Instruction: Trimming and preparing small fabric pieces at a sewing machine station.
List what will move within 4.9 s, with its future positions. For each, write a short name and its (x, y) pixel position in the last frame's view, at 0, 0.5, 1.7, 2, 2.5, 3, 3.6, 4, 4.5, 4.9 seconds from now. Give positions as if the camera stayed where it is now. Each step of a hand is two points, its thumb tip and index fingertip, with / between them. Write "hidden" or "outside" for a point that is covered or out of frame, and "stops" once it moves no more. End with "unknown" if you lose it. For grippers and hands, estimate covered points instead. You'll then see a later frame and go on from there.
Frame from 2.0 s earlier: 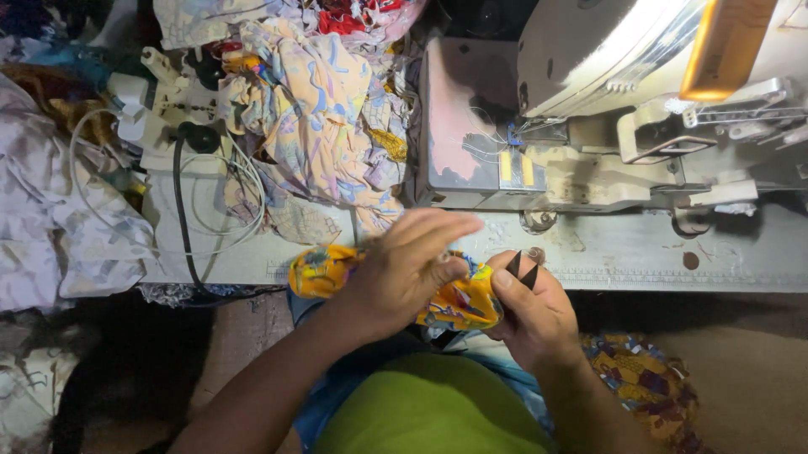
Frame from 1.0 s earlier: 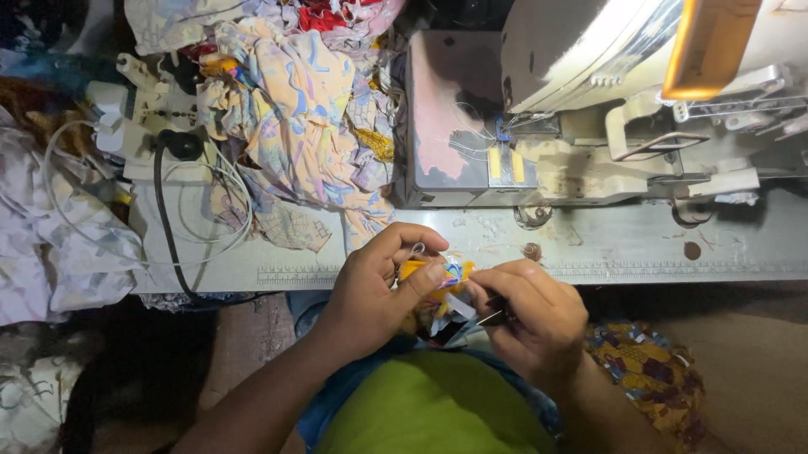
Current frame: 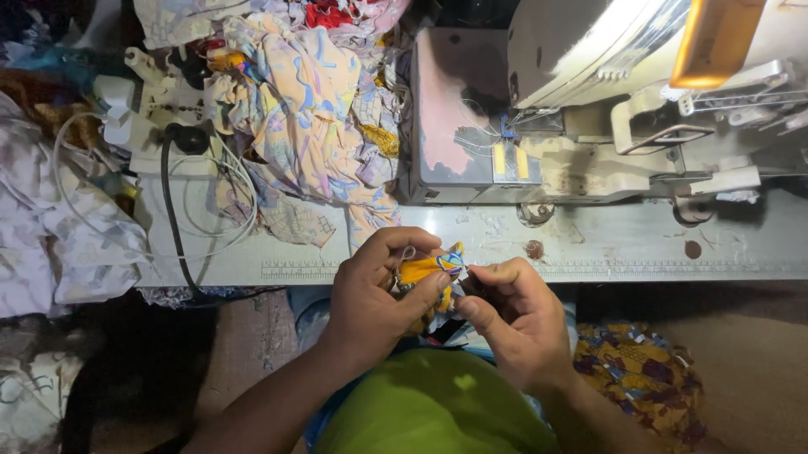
orange dinosaur-print garment: (427, 277) (431, 276) (437, 304) (429, 301) (427, 300) (428, 299) (430, 302) (435, 306) (293, 97) (317, 207)
red thread snips with black blades: (486, 293) (494, 297) (535, 287) (482, 310) (481, 305) (473, 307) (489, 322) (512, 290) hidden hidden
left hand: (441, 275)/(433, 246) (448, 284)/(440, 253) (413, 288)/(412, 307) (429, 289)/(408, 297) (433, 289)/(410, 297) (439, 292)/(415, 299) (439, 299)/(416, 298) (414, 275)/(418, 291) (236, 251)/(231, 240) (317, 322)/(316, 319)
right hand: (464, 306)/(469, 281) (465, 305)/(482, 276) (495, 285)/(487, 285) (461, 322)/(473, 288) (461, 317)/(473, 283) (455, 316)/(464, 282) (455, 314)/(465, 286) (479, 289)/(477, 316) (555, 198)/(522, 205) (478, 296)/(460, 273)

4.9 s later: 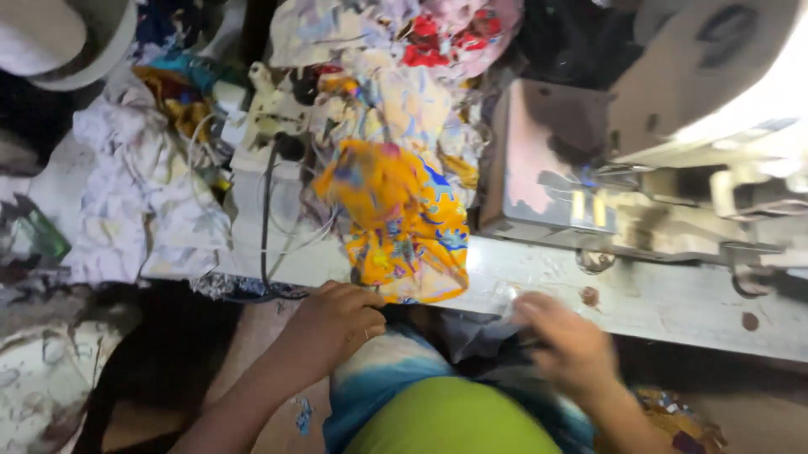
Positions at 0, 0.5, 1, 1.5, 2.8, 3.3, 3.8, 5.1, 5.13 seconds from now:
orange dinosaur-print garment: (398, 221) (393, 248) (411, 237) (402, 228) (401, 231) (430, 220) (434, 218) (422, 220) (421, 221)
red thread snips with black blades: hidden hidden (662, 300) (661, 295) (631, 282) (617, 288) (568, 294) (545, 292) (543, 292)
left hand: (383, 328)/(381, 325) (339, 262)/(324, 240) (366, 165)/(359, 156) (370, 252)/(378, 260) (452, 282)/(461, 285) (512, 263)/(506, 236) (503, 269)/(487, 223) (506, 287)/(500, 246) (506, 288)/(500, 247)
right hand: (534, 328)/(520, 303) (596, 291)/(616, 262) (595, 277)/(599, 269) (479, 263)/(478, 260) (625, 295)/(619, 273) (611, 303)/(607, 267) (532, 308)/(532, 281) (518, 305)/(526, 283) (518, 305)/(526, 283)

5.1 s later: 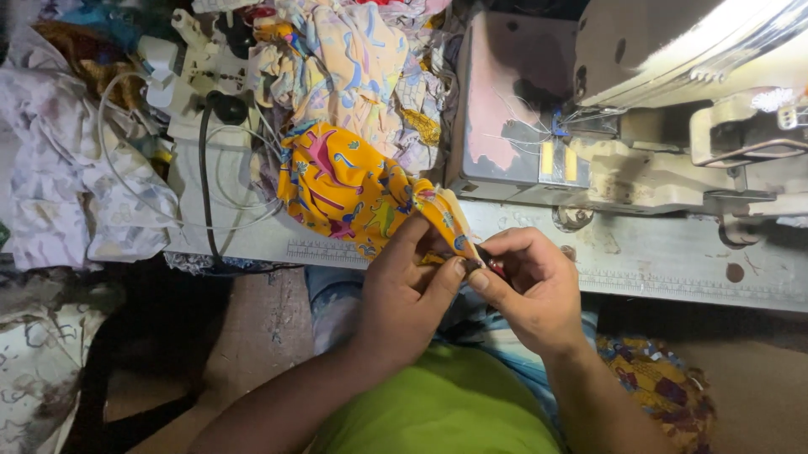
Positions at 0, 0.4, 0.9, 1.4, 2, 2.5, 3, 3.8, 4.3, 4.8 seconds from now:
red thread snips with black blades: (495, 266) (494, 264) (496, 260) (492, 265) (494, 268) (495, 267) (495, 264) (475, 291) (455, 315) (440, 316)
left hand: (458, 262)/(451, 217) (459, 263)/(453, 216) (462, 269)/(462, 240) (458, 251)/(455, 237) (459, 260)/(459, 236) (456, 262)/(455, 238) (458, 268)/(459, 242) (392, 247)/(389, 234) (410, 236)/(393, 248) (402, 278)/(390, 243)
right hand: (475, 278)/(487, 253) (481, 273)/(488, 255) (487, 263)/(490, 253) (481, 273)/(489, 256) (476, 275)/(490, 251) (483, 274)/(488, 258) (476, 274)/(485, 254) (449, 289)/(455, 279) (436, 311)/(445, 301) (423, 319)/(434, 310)

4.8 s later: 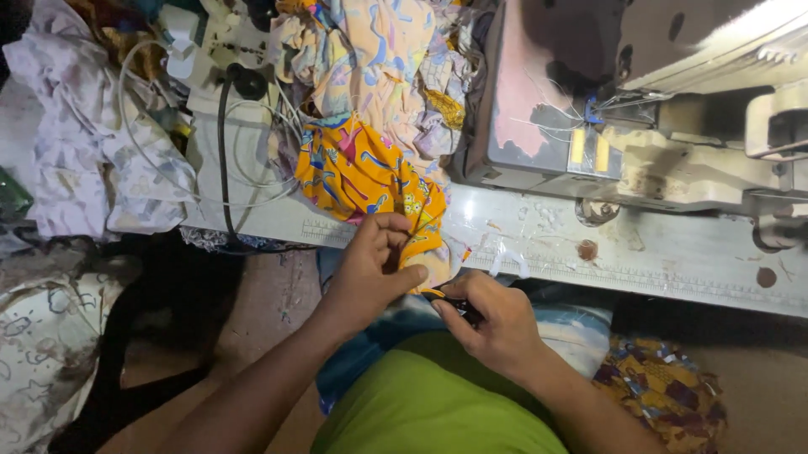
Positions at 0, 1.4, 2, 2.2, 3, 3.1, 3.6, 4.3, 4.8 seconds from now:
orange dinosaur-print garment: (379, 189) (363, 180) (359, 180) (361, 182) (360, 186) (360, 187) (365, 190) (397, 202) outside
red thread snips with black blades: (457, 304) (498, 274) (496, 272) (496, 272) (494, 266) (494, 262) (503, 256) (669, 236) (682, 241)
left hand: (419, 264)/(408, 228) (446, 262)/(419, 202) (444, 266)/(415, 205) (448, 270)/(420, 211) (452, 277)/(438, 221) (451, 278)/(437, 223) (453, 282)/(436, 226) (329, 126)/(322, 128) (559, 402)/(490, 412)
right hand: (438, 307)/(450, 298) (470, 285)/(477, 268) (469, 288)/(475, 270) (467, 285)/(475, 264) (470, 274)/(476, 267) (474, 271)/(478, 268) (485, 265)/(491, 259) (649, 244)/(659, 234) (576, 402)/(574, 363)

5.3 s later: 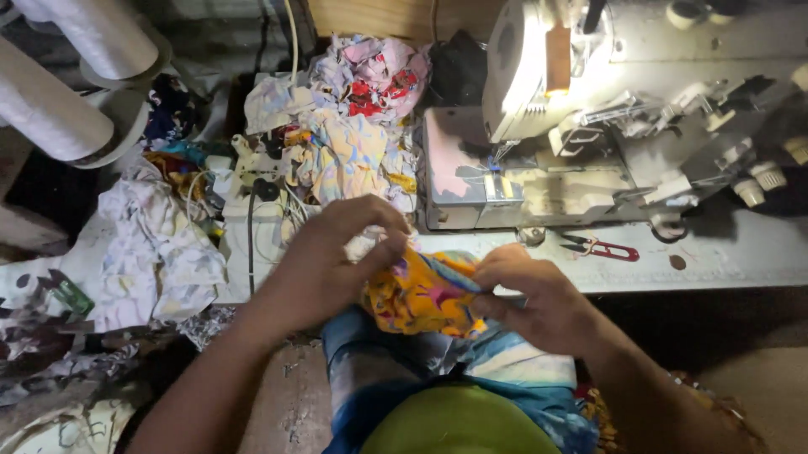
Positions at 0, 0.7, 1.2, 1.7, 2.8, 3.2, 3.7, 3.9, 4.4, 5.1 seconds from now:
orange dinosaur-print garment: (427, 296) (476, 253) (428, 230) (442, 226) (448, 222) (454, 216) (448, 205) (449, 192) (455, 206) (443, 224)
left hand: (411, 244)/(416, 243) (468, 240)/(453, 232) (395, 161)/(390, 166) (468, 158)/(459, 163) (460, 141)/(465, 147) (459, 144)/(462, 152) (456, 136)/(461, 118) (450, 130)/(455, 95) (415, 228)/(408, 191) (361, 254)/(382, 217)
right hand: (469, 305)/(465, 294) (523, 259)/(524, 266) (469, 245)/(465, 247) (504, 240)/(499, 246) (495, 242)/(490, 239) (497, 242)/(491, 237) (495, 229)/(491, 225) (499, 210)/(493, 208) (515, 218)/(506, 230) (496, 269)/(490, 262)

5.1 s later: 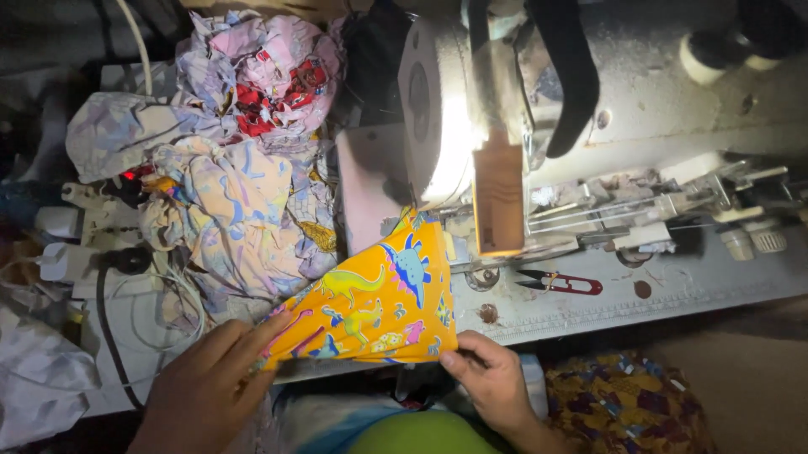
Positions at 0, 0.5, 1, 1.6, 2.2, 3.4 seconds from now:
orange dinosaur-print garment: (372, 303) (363, 276) (371, 268) (357, 291) (349, 287) (351, 273)
left hand: (265, 364)/(287, 312) (274, 317)/(277, 272) (300, 311)/(291, 285) (250, 313)/(252, 333) (251, 310)/(237, 306) (287, 281)/(261, 265)
right hand: (443, 358)/(436, 342) (435, 317)/(431, 301) (438, 289)/(438, 290) (435, 338)/(433, 325) (443, 312)/(436, 301) (437, 325)/(434, 311)

